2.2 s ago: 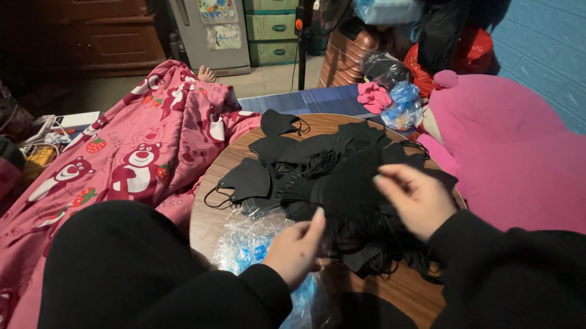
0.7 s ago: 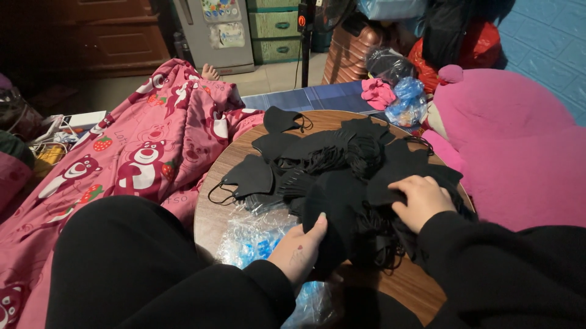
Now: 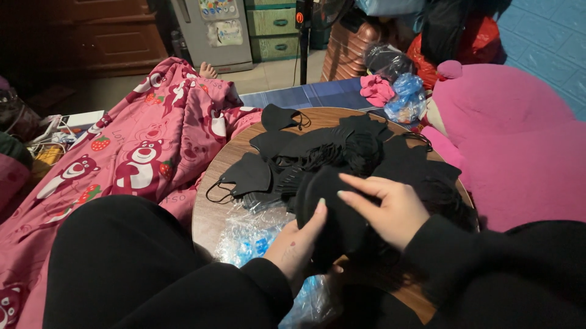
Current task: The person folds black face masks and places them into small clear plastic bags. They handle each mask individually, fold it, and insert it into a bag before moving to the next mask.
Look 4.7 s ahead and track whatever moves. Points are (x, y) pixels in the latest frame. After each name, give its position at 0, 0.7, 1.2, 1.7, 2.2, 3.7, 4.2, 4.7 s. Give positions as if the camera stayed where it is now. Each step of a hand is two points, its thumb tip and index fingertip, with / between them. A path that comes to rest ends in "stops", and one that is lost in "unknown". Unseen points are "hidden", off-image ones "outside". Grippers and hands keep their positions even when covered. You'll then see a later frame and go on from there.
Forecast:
stack of black face masks: (318, 227) (329, 223) (301, 209) (301, 209) (305, 210) (326, 222) (330, 230) (309, 210)
black face mask: hidden hidden hidden (388, 181) (394, 183) (335, 218) hidden hidden
left hand: (321, 201)/(342, 217) (324, 209)/(338, 228) (293, 202)/(304, 215) (298, 206)/(306, 216) (299, 207)/(309, 218) (320, 208)/(333, 230) (332, 228)/(334, 251) (297, 198)/(311, 221)
right hand: (347, 200)/(343, 181) (341, 208)/(332, 190) (361, 213)/(359, 192) (389, 207)/(396, 174) (399, 181)/(394, 174) (337, 210)/(332, 191) (326, 221)/(315, 196) (353, 222)/(343, 195)

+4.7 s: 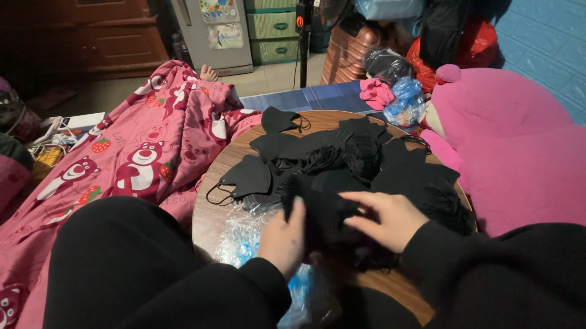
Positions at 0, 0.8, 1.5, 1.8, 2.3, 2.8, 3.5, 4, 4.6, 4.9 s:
stack of black face masks: (309, 212) (307, 214) (306, 219) (316, 229) (329, 228) (332, 234) (299, 209) (305, 212) stops
black face mask: hidden (389, 195) (356, 181) (337, 213) hidden hidden hidden hidden hidden hidden
left hand: (297, 200)/(311, 223) (300, 206)/(314, 223) (301, 205)/(317, 225) (315, 204)/(336, 226) (325, 212)/(339, 233) (335, 235)/(333, 252) (293, 199)/(305, 213) (303, 204)/(314, 219) stops
right hand: (353, 224)/(343, 197) (388, 215)/(386, 181) (376, 174)/(381, 161) (345, 202)/(340, 182) (338, 211)/(333, 192) (325, 221)/(314, 198) (358, 216)/(353, 200) (388, 216)/(395, 182) (392, 209)/(391, 189) (399, 194)/(390, 186)

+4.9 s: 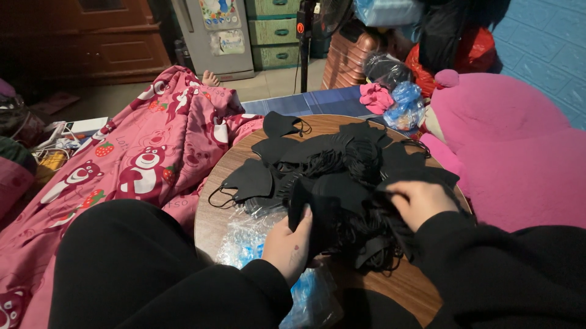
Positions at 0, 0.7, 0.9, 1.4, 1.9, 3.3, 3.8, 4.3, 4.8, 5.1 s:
stack of black face masks: (309, 218) (317, 230) (326, 229) (330, 229) (332, 223) (299, 212) (300, 213) (304, 216) (318, 231) (328, 232)
black face mask: (396, 190) (336, 206) (336, 221) hidden hidden hidden hidden hidden hidden hidden
black face mask: hidden hidden hidden hidden hidden hidden (390, 199) (368, 177) (337, 219) hidden
left hand: (308, 209)/(316, 222) (320, 207)/(335, 219) (325, 210)/(340, 224) (323, 216)/(335, 232) (321, 239)/(323, 235) (294, 202)/(306, 222) (295, 203)/(307, 223) (301, 203)/(316, 227) (322, 207)/(335, 226) (329, 216)/(343, 237)
right hand: (400, 197)/(390, 190) (350, 202)/(347, 180) (341, 211)/(334, 191) (340, 216)/(332, 196) (329, 212)/(325, 195) (376, 201)/(379, 186) (396, 218)/(392, 191) (388, 161)/(402, 147) (341, 203)/(339, 184) (337, 207)/(331, 190)

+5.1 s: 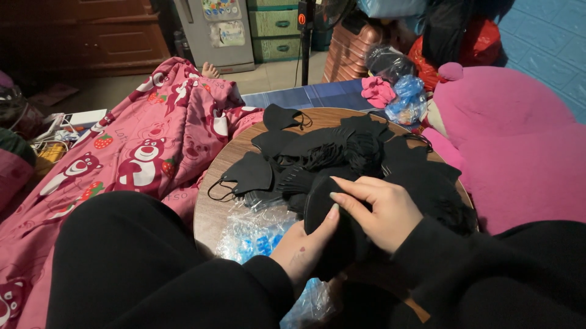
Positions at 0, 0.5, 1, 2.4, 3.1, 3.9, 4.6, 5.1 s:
stack of black face masks: (330, 225) (330, 224) (333, 214) (334, 215) (324, 210) (303, 201) (309, 208) (320, 220)
black face mask: hidden hidden hidden hidden hidden (393, 194) (355, 174) (334, 209)
left hand: (331, 209)/(344, 230) (333, 218)/(340, 236) (326, 235)/(325, 228) (323, 236)/(326, 230) (324, 218)/(324, 232) (304, 195)/(314, 210) (313, 198)/(326, 214) (325, 198)/(340, 219)
right hand: (339, 200)/(333, 183) (340, 203)/(337, 189) (325, 213)/(326, 191) (323, 219)/(324, 194) (339, 209)/(337, 195) (397, 213)/(401, 184) (376, 165)/(382, 151) (344, 197)/(337, 179)

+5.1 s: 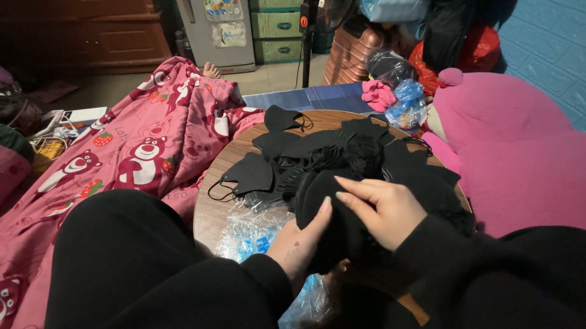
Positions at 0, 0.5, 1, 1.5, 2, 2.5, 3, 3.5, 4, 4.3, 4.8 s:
stack of black face masks: (320, 222) (330, 223) (328, 219) (332, 215) stops
left hand: (325, 201)/(340, 222) (332, 211)/(343, 234) (330, 219)/(335, 238) (325, 238)/(326, 232) (326, 239)/(327, 234) (325, 238)/(327, 232) (325, 237)/(328, 235) (323, 240)/(327, 232) stops
right hand: (345, 200)/(337, 182) (344, 203)/(335, 186) (338, 202)/(336, 183) (321, 219)/(326, 191) (322, 220)/(325, 192) stops

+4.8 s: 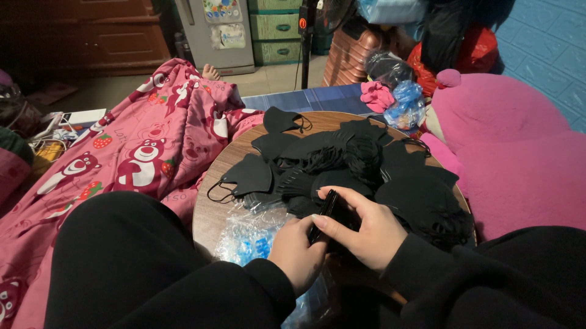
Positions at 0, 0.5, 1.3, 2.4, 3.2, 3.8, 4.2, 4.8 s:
stack of black face masks: (331, 218) (331, 219) (330, 219) (321, 212) (307, 210) (316, 223) (324, 223) (328, 227)
black face mask: hidden hidden hidden (392, 198) (406, 157) (332, 213) (334, 219) hidden
left hand: (321, 242)/(326, 231) (320, 241)/(326, 229) (320, 240)/(326, 233) (320, 224)/(320, 239) (307, 200)/(316, 218) (321, 205)/(337, 218) (323, 210)/(335, 230) (331, 233)/(328, 242)
right hand: (320, 224)/(322, 197) (321, 224)/(323, 196) (320, 225)/(322, 198) (393, 218)/(397, 187) (420, 151)/(425, 136) (340, 201)/(333, 184) (340, 203)/(332, 189) (316, 226)/(307, 204)

